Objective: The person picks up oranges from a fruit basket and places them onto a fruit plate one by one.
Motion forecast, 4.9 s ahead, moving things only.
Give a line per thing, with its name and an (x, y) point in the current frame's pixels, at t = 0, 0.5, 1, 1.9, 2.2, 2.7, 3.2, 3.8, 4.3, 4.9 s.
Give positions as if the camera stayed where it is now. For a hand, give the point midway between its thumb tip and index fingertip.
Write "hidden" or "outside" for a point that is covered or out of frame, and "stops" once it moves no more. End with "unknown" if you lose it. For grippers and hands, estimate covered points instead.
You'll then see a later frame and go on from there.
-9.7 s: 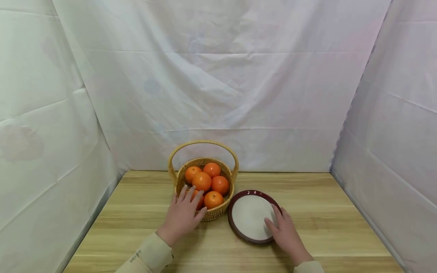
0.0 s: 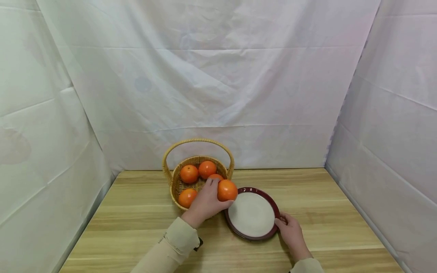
orange: (227, 190) (231, 193) (234, 196) (236, 201) (239, 203) (243, 208) (246, 213) (251, 217) (257, 219) (263, 219)
left hand: (228, 191) (231, 194) (234, 197) (237, 202) (239, 204) (244, 209) (247, 215) (251, 219) (258, 222) (263, 222)

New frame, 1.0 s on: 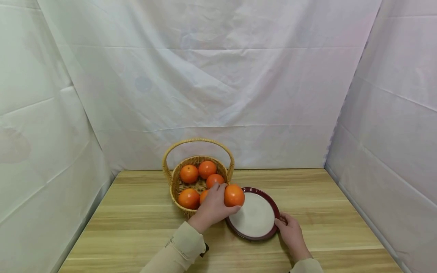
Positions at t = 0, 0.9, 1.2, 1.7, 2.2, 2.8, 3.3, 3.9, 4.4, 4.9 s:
orange: (234, 196) (236, 201) (239, 203) (243, 208) (246, 214) (251, 217) (257, 219) (263, 219) (265, 220) (268, 220)
left hand: (234, 198) (237, 202) (239, 204) (244, 209) (247, 215) (251, 219) (258, 222) (263, 222) unknown

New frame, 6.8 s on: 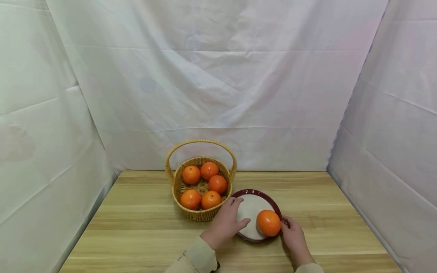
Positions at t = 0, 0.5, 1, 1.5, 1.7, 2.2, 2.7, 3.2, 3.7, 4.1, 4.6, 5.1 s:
left hand: (247, 211) (242, 210) (241, 209) (238, 206) (235, 203) (225, 200) (218, 198) (214, 197) (212, 199) (211, 200) (211, 202) (213, 199)

